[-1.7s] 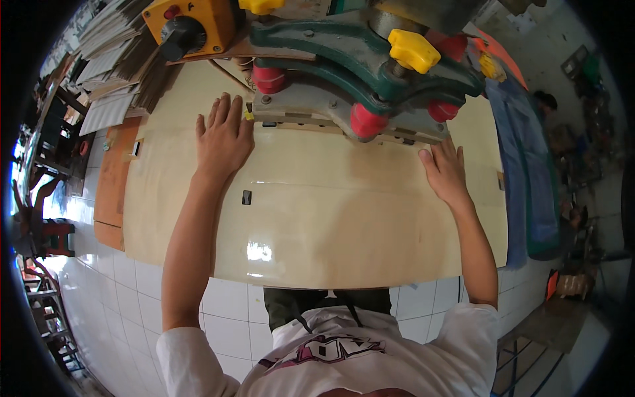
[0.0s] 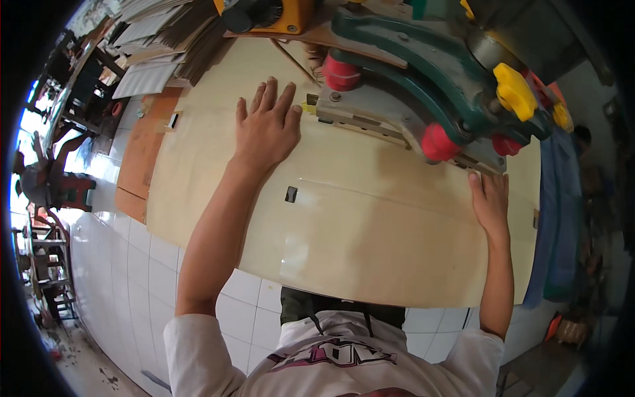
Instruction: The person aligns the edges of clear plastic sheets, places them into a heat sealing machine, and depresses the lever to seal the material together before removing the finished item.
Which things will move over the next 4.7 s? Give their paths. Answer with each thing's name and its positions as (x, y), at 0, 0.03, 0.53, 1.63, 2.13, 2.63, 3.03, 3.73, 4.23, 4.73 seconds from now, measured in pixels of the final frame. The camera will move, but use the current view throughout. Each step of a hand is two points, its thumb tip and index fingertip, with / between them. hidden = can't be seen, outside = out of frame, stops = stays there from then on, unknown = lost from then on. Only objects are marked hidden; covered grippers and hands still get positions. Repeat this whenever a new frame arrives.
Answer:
right hand: (470, 176)/(478, 163) (470, 176)/(478, 164) (473, 175)/(479, 159) (473, 173)/(482, 154) (476, 174)/(478, 164) (476, 173)/(481, 157) (476, 173)/(480, 157) (476, 176)/(479, 163) (480, 173)/(487, 153) (481, 173)/(487, 153)

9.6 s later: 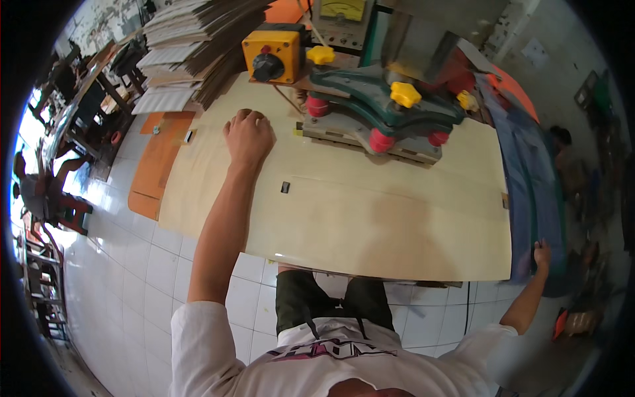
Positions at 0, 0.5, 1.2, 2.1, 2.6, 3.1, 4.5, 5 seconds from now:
smaller clear plastic sheet: (536, 213) (548, 211) (574, 201) (373, 291) (353, 288) (361, 280) (362, 233) (363, 232)
left hand: (266, 120)/(263, 117) (270, 118)/(266, 115) (269, 114)/(266, 112) (370, 298)/(368, 267) (319, 274)/(312, 257) (300, 259)/(294, 241) (315, 169)/(286, 152) (308, 173)/(281, 159)
right hand: (540, 241)/(546, 240) (551, 242)/(550, 242) (587, 215)/(587, 214) (386, 319)/(381, 305) (398, 305)/(387, 300) (439, 274)/(442, 261) (436, 194)/(440, 190) (436, 192)/(440, 191)

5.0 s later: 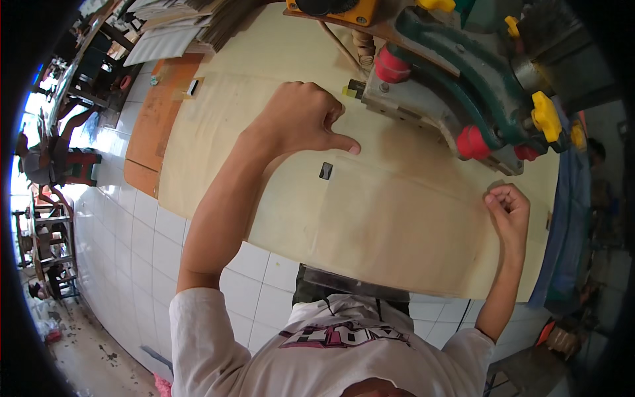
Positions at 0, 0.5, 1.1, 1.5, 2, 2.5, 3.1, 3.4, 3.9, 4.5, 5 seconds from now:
left hand: (347, 148)/(313, 127) (353, 147)/(313, 126) (352, 138)/(311, 124) (351, 132)/(313, 124) stops

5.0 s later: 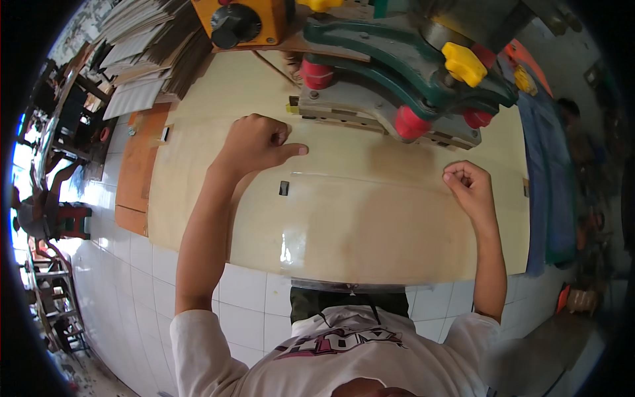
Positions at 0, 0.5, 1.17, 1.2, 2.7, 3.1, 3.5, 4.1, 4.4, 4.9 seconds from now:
left hand: (302, 151)/(268, 147) (302, 152)/(270, 148) (299, 150)/(267, 147) (299, 150)/(266, 147) (302, 150)/(270, 149) (304, 150)/(271, 149) (304, 149)/(270, 149) (303, 146)/(269, 147) (296, 146)/(273, 144) (178, 186)/(182, 199)
right hand: (446, 175)/(446, 174) (446, 174)/(446, 174) (446, 175)/(446, 174) (446, 175)/(445, 174) (446, 176)/(446, 175) (447, 176)/(446, 174) (447, 175)/(446, 174) (445, 173)/(444, 169) (444, 174)/(443, 168) (508, 222)/(504, 224)

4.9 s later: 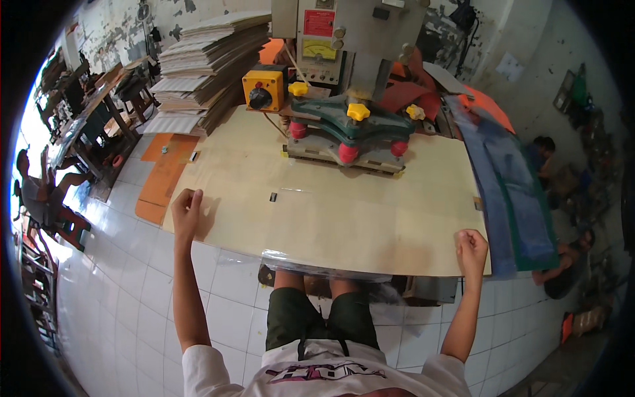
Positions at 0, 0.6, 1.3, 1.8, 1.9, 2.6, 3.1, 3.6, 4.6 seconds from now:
right hand: (461, 232)/(458, 235) (474, 235)/(470, 241) stops

